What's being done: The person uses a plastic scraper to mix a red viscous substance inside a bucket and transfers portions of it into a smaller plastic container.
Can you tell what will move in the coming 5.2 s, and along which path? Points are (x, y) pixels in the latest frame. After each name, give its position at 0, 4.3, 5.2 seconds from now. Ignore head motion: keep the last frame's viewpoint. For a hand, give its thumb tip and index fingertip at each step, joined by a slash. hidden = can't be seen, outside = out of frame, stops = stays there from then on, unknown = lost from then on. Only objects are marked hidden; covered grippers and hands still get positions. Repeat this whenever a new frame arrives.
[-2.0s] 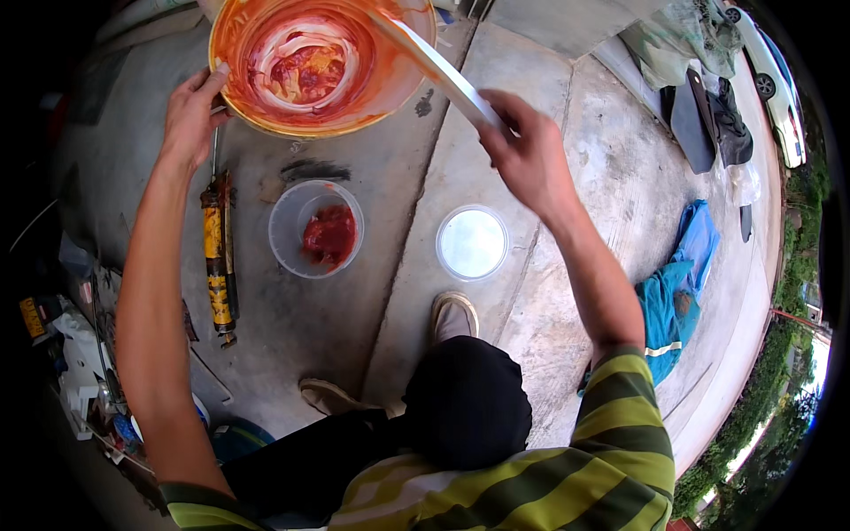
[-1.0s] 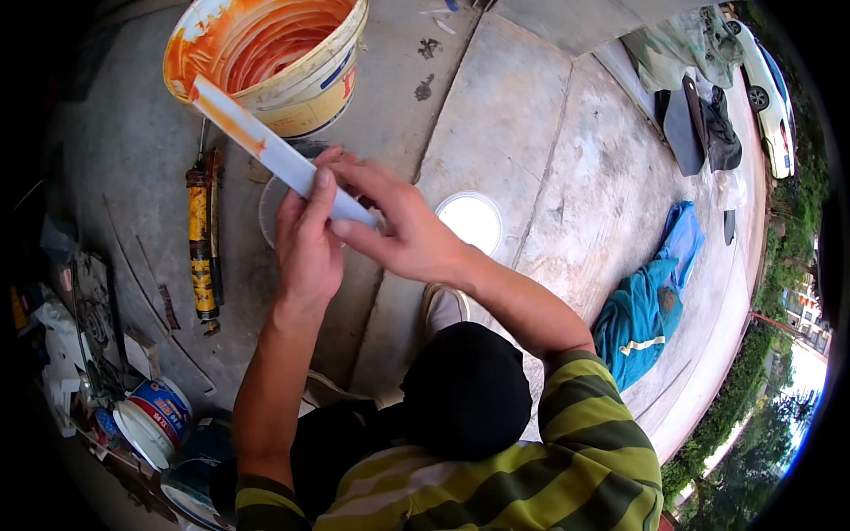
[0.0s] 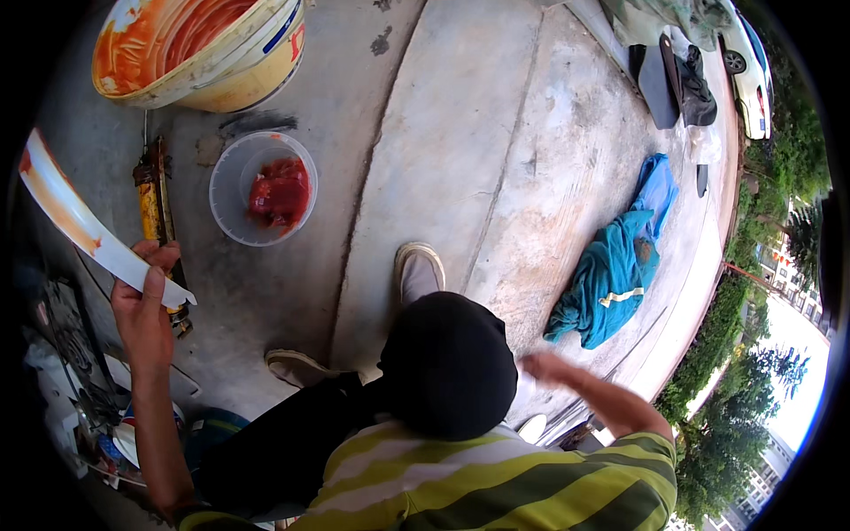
long white plastic scraper: (90, 234) (81, 393) (69, 396)
left hand: (153, 265)/(152, 238) (128, 385)/(120, 359) (127, 398)/(116, 366)
right hand: (523, 364)/(521, 360) (595, 335)/(597, 339) (405, 229)/(394, 223)

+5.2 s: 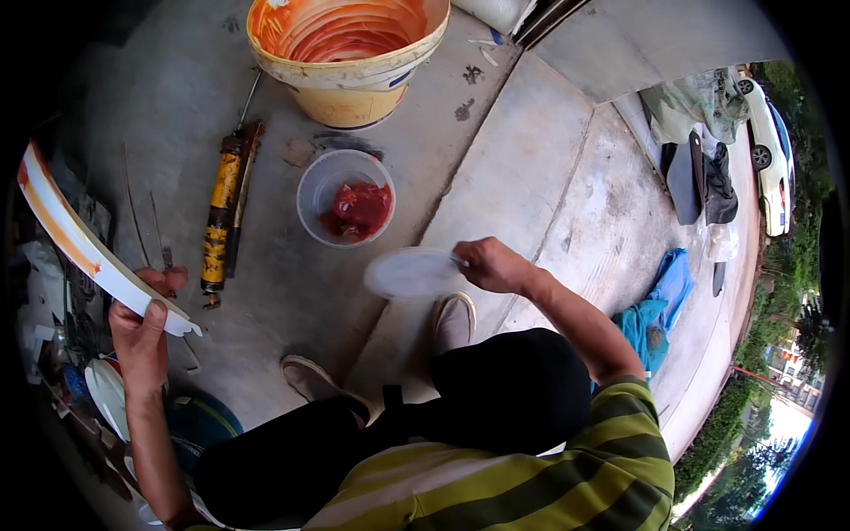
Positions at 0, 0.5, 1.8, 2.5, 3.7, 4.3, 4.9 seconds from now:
large yellowish bucket of red grease: (348, 50) (348, 50) (348, 50) (375, 48) (379, 41) (374, 42) (354, 41)
long white plastic scraper: (90, 258) (142, 175) (523, 117) (493, 102) outside outside (345, 15)
round plastic lid with yellow label: (414, 273) (510, 210) (487, 218) stops
left hand: (156, 298)/(158, 268) (208, 243)/(214, 211) (223, 22)/(234, 46) outside outside outside outside
right hand: (462, 263)/(454, 256) (530, 236)/(535, 229) (501, 177)/(493, 162) (525, 161)/(524, 140) (357, 16)/(353, 16) (351, 19)/(347, 16) (365, 37)/(362, 34)

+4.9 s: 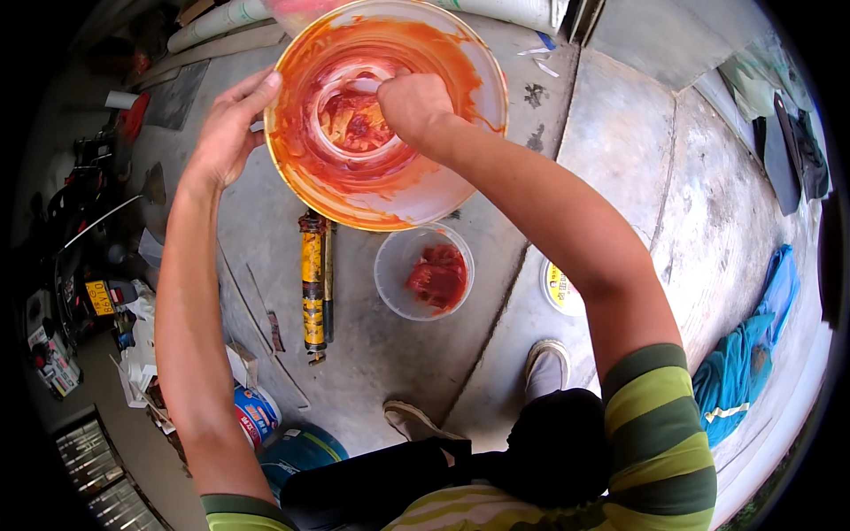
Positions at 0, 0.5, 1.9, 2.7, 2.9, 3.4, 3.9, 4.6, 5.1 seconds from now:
large yellowish bucket of red grease: (385, 114) (389, 119) (402, 105) (392, 112) (391, 111) (362, 103) (331, 129) (373, 136) (368, 140)
long white plastic scraper: (367, 86) (358, 126) (376, 125) (391, 112) (382, 129) (388, 121) (515, 252) (514, 280) (488, 287)
left hand: (275, 67)/(285, 66) (286, 74)/(292, 68) (314, 46)/(316, 43) (304, 57)/(309, 52) (302, 57)/(306, 53) (263, 74)/(272, 79) (225, 99)/(257, 105) (274, 102)/(304, 113) (376, 282)/(391, 285)
right hand: (396, 104)/(394, 99) (385, 124)/(385, 124) (401, 125)/(401, 125) (417, 118)/(415, 120) (400, 130)/(401, 132) (425, 121)/(428, 120) (586, 281)/(574, 258) (567, 303)/(555, 284) (550, 315)/(528, 294)

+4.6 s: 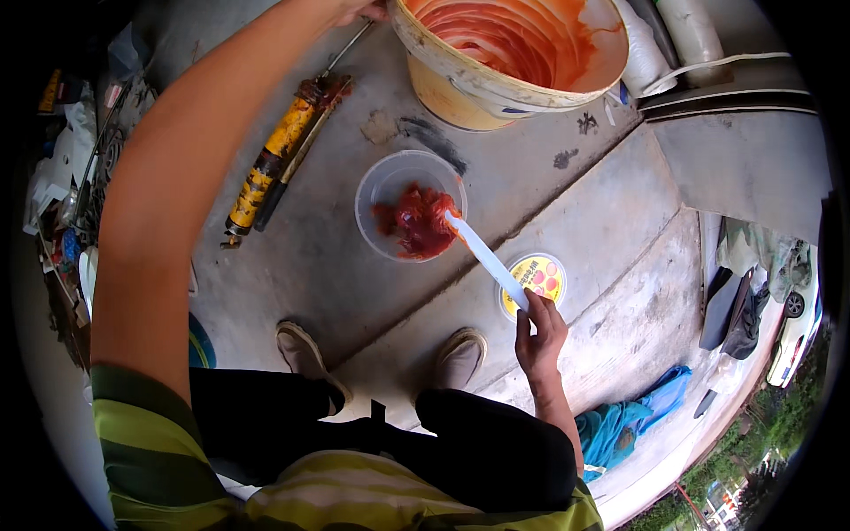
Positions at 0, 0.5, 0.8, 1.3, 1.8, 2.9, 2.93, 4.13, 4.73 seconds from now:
long white plastic scraper: (489, 262) (462, 254) (459, 257) (495, 271) (486, 276) (477, 252) (478, 253) (495, 284) (496, 253)
left hand: outside (351, 188)/(361, 198) (369, 198)/(371, 197) stops
right hand: (525, 308)/(528, 287) (503, 310)/(501, 282) (503, 317)/(493, 285) (539, 332)/(534, 303) (531, 302)/(508, 298) (505, 305)/(509, 273) (503, 307)/(508, 275) (516, 341)/(522, 311) (514, 314)/(525, 279)

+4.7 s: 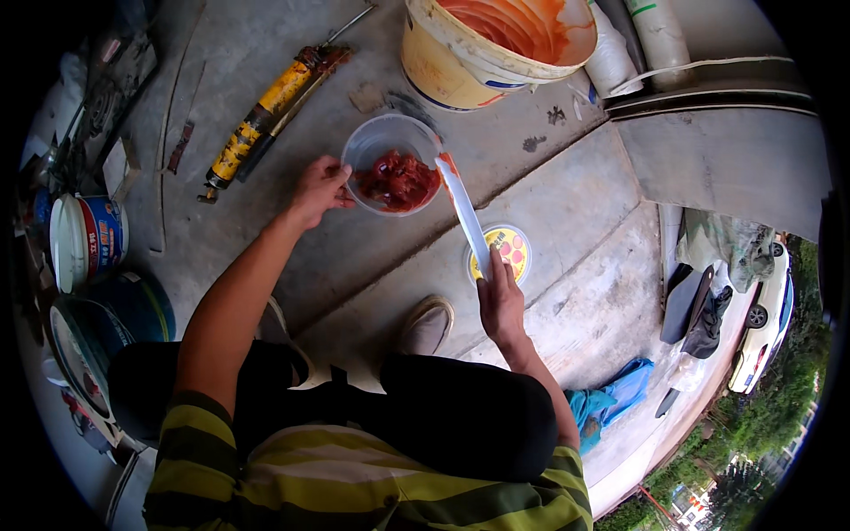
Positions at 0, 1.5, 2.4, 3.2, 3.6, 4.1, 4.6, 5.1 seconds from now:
large yellowish bucket of red grease: (494, 49) (494, 49) (494, 49) (479, 16) (511, 25) (558, 74) (577, 123) (582, 123)
long white plastic scraper: (467, 219) (579, 165) (593, 180) (575, 163) (593, 178) (614, 171) (586, 127) (563, 139)
left hand: (348, 163)/(348, 165) (462, 149)/(489, 128) (619, 484)/(605, 456) outside outside (547, 4)/outside (609, 73)/(606, 46) (613, 74)/(604, 48)
right hand: (484, 279)/(495, 244) (553, 212)/(549, 197) (564, 229)/(556, 219) (553, 216)/(560, 195) (565, 231)/(573, 208) (608, 234)/(620, 219) (592, 165)/(594, 156) (570, 171)/(571, 164)

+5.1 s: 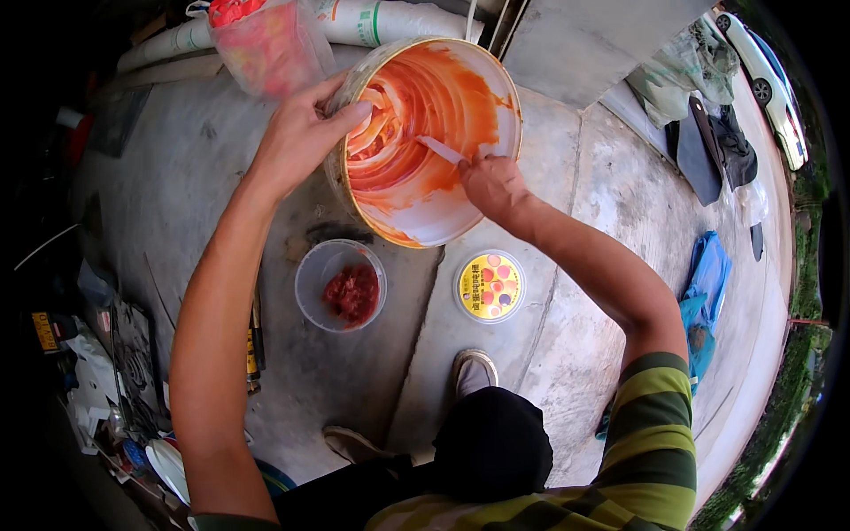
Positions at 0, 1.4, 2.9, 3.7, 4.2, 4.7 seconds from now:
large yellowish bucket of red grease: (424, 143) (419, 152) (413, 169) (419, 172) (326, 134) (311, 123)
long white plastic scraper: (445, 151) (382, 207) (374, 198) (328, 188) (393, 187) (397, 277)
left hand: (373, 102)/(363, 75) (328, 130)/(319, 102) (327, 172)/(314, 135) (330, 180)/(314, 142) (224, 141)/(238, 133) (214, 112)/(234, 121)
right hand: (473, 172)/(471, 163) (396, 223)/(394, 215) (388, 222)/(389, 216) (328, 177)/(325, 184) (414, 201)/(400, 186) (463, 313)/(442, 281)

